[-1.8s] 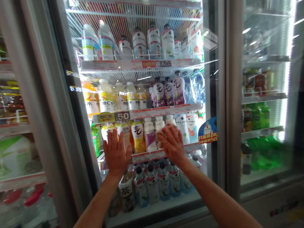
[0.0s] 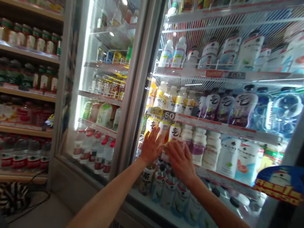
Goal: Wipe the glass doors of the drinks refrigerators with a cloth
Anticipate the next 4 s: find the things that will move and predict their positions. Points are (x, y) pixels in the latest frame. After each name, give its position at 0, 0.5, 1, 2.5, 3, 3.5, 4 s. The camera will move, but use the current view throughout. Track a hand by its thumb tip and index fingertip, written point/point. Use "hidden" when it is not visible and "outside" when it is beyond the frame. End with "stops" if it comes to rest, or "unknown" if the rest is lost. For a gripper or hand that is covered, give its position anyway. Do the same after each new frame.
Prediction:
small beige cleaning cloth: (170, 147) (157, 137) (147, 133) (284, 121) (290, 105) (301, 99) (280, 73)
left hand: (161, 144)/(163, 132) (144, 134)/(145, 123) (139, 133)/(138, 121) (158, 113)/(155, 99) (161, 105)/(158, 93) (162, 103)/(159, 91) (162, 98)/(161, 82)
right hand: (176, 152)/(171, 143) (157, 144)/(151, 135) (144, 143)/(139, 136) (265, 122)/(275, 110) (272, 108)/(282, 96) (284, 101)/(297, 89) (257, 83)/(269, 67)

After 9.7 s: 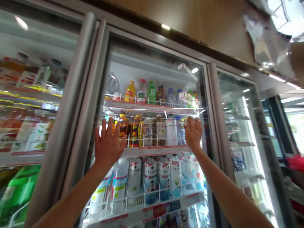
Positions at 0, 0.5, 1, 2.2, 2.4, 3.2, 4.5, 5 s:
small beige cleaning cloth: (189, 123) (182, 118) (189, 123) (163, 131) (157, 141) (145, 166) (182, 147) (167, 153)
left hand: (125, 135)/(119, 121) (124, 135)/(119, 121) (125, 135)/(120, 121) (122, 147)/(119, 132) (122, 149)/(120, 133) (119, 163)/(120, 147) (122, 223)/(124, 198) outside/(129, 217)
right hand: (183, 128)/(182, 119) (177, 122)/(176, 114) (183, 127)/(182, 119) (162, 141)/(162, 131) (156, 151)/(152, 141) (151, 167)/(144, 159) (179, 160)/(178, 150) unknown

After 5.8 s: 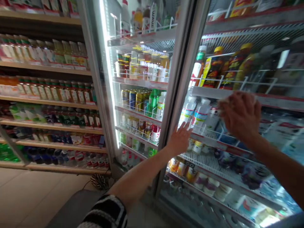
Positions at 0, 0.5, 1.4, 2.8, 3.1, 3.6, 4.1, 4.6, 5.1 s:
small beige cleaning cloth: (230, 101) (302, 96) outside outside (244, 138) (228, 122) (219, 111) (255, 104) (280, 118)
left hand: (187, 142)/(192, 132) (189, 137)/(195, 127) (204, 134)/(208, 120) (207, 138)/(209, 122) (204, 140)/(206, 126) (195, 134)/(196, 120) (194, 131)/(197, 115) (198, 131)/(203, 114) (215, 136)/(223, 118)
right hand: (218, 119)/(217, 109) (269, 116)/(276, 103) (301, 139)/outside (291, 134)/outside (238, 144)/(234, 133) (224, 131)/(222, 121) (211, 126)/(208, 116) (239, 120)/(242, 107) (265, 133)/(275, 118)

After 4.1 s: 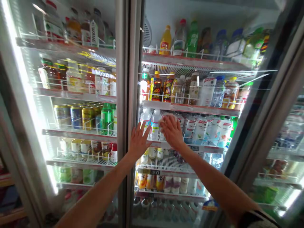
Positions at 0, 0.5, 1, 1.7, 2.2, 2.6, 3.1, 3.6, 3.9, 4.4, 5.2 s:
small beige cleaning cloth: (165, 121) (183, 113) (196, 121) (203, 135) (232, 127) (235, 147) (193, 140) (178, 121) (158, 136) (143, 134) hidden
left hand: (151, 141)/(150, 126) (154, 141)/(154, 125) (167, 141)/(169, 126) (172, 143)/(175, 128) (179, 141)/(181, 124) unknown
right hand: (162, 134)/(159, 126) (178, 126)/(177, 116) (192, 132)/(194, 122) (201, 140)/(201, 131) (228, 135)/(232, 125) (233, 146)/(238, 137) (193, 143)/(189, 135) (175, 132)/(172, 124) (160, 139)/(153, 133) (145, 139)/(138, 134) unknown

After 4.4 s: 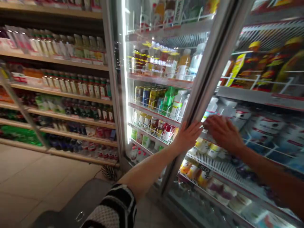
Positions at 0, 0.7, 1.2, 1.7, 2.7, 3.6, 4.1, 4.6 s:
small beige cleaning cloth: (209, 123) hidden hidden outside hidden outside hidden hidden
left hand: (196, 139)/(202, 129) (208, 145)/(210, 132) unknown

